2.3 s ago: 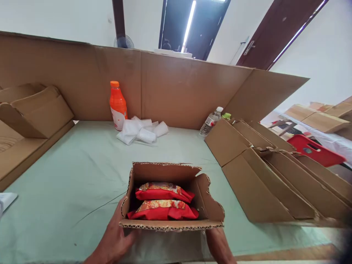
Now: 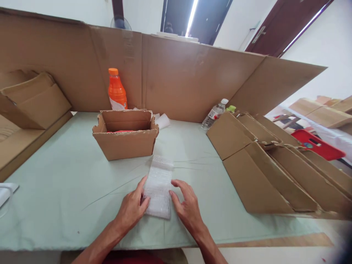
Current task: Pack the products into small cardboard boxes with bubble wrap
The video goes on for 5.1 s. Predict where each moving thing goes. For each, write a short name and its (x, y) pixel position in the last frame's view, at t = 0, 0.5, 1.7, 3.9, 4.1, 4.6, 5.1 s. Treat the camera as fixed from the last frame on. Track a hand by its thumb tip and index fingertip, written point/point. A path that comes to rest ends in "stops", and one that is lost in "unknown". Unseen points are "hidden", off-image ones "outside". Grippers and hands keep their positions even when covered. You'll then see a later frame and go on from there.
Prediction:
small cardboard box with two red snack packs: (127, 137) (127, 137) (127, 137) (127, 137) (127, 137) (144, 143) (115, 148)
bubble wrap strip: (159, 189) (159, 184) (158, 189) hidden (129, 126) stops
left hand: (146, 197)/(146, 178) (144, 208)/(149, 188) (141, 197)/(133, 179) (97, 147)/(90, 130) (95, 156)/(84, 143) (121, 169)/(114, 152) (97, 182)/(79, 150)
right hand: (172, 193)/(171, 185) (164, 205)/(158, 201) (163, 200)/(158, 195) unknown

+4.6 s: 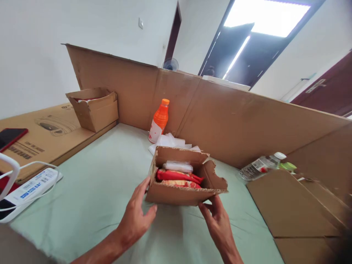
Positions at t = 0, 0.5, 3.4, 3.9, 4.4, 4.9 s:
small cardboard box with two red snack packs: (181, 182) (152, 177) (93, 137) stops
small cardboard box with red and beige snack packs: hidden hidden outside (220, 244) (197, 215) (175, 169)
left hand: (149, 202)/(146, 178) (126, 210)/(117, 165) outside (146, 246)/(147, 207) (156, 223)/(157, 200) (156, 179)/(150, 172)
right hand: (198, 198)/(199, 190) (168, 191)/(171, 182) outside outside (230, 247)/(213, 239) (204, 173)/(201, 170)

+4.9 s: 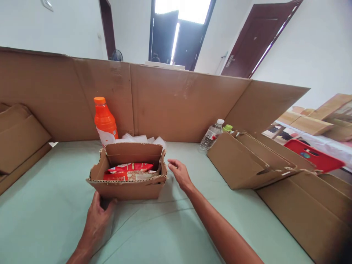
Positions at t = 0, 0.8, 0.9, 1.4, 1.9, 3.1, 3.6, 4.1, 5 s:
bubble wrap strip: (160, 144) (195, 212) (179, 233) (179, 229) (179, 236) outside outside (145, 263) (172, 235)
left hand: (115, 197)/(109, 189) (109, 199)/(97, 181) (101, 207)/(84, 187) outside/(122, 250) outside/(173, 260) outside/(157, 263) outside outside/(134, 239) (100, 211)/(94, 187)
right hand: (167, 163)/(165, 161) (174, 194)/(174, 186) (169, 209)/(161, 195) outside/(191, 239) outside outside outside outside (175, 240)/(174, 240)

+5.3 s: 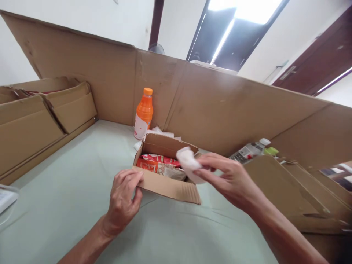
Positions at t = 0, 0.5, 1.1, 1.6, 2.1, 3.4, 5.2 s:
small cardboard box with red and beige snack packs: (166, 169) (167, 168) (170, 170) (121, 201) (110, 165) (89, 118) (89, 118)
bubble wrap strip: (190, 164) (164, 172) (174, 169) (174, 169) (174, 169) hidden hidden
small cardboard box with white carton: (281, 192) (281, 192) (281, 192) (281, 192) (281, 192) (281, 192) (190, 244)
left hand: (136, 183)/(147, 170) (134, 180)/(137, 163) (146, 184)/(142, 164) (98, 256)/(70, 226) (102, 198)/(63, 183) (113, 179)/(117, 172) outside/(145, 215)
right hand: (196, 167)/(192, 170) (170, 164)/(163, 167) (184, 191)/(184, 185) (152, 201)/(157, 181) (124, 191)/(126, 172) (115, 202)/(106, 199) outside

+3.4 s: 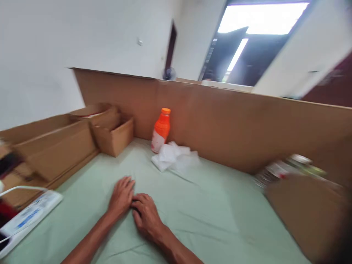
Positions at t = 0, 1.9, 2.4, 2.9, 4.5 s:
small cardboard box with white carton: (305, 216) outside (199, 230) (176, 202) (171, 210)
bubble wrap sheet: hidden hidden hidden (182, 159) (231, 252)
left hand: (131, 190)/(134, 184) outside/(162, 230) (158, 237)/(155, 207) (148, 220)/(141, 197) outside
right hand: (133, 213)/(125, 209) outside (219, 248)/(212, 232) (175, 168)/(174, 159) outside

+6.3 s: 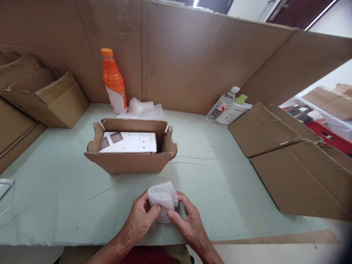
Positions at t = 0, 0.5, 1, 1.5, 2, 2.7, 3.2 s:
bubble wrap sheet: (163, 199) (159, 209) (183, 155) (153, 134) (153, 138) (144, 135) (144, 135)
left hand: (160, 206)/(162, 197) (150, 217)/(158, 198) (132, 182)/(134, 172) (130, 182)/(134, 175) (130, 182)/(135, 176) (112, 179)/(107, 169) (119, 192)/(105, 173)
right hand: (171, 209)/(171, 199) (167, 206)/(168, 200) (194, 158)/(196, 144) (166, 134)/(169, 132) (166, 135)/(169, 137) (185, 160)/(185, 156) (147, 162)/(152, 157)

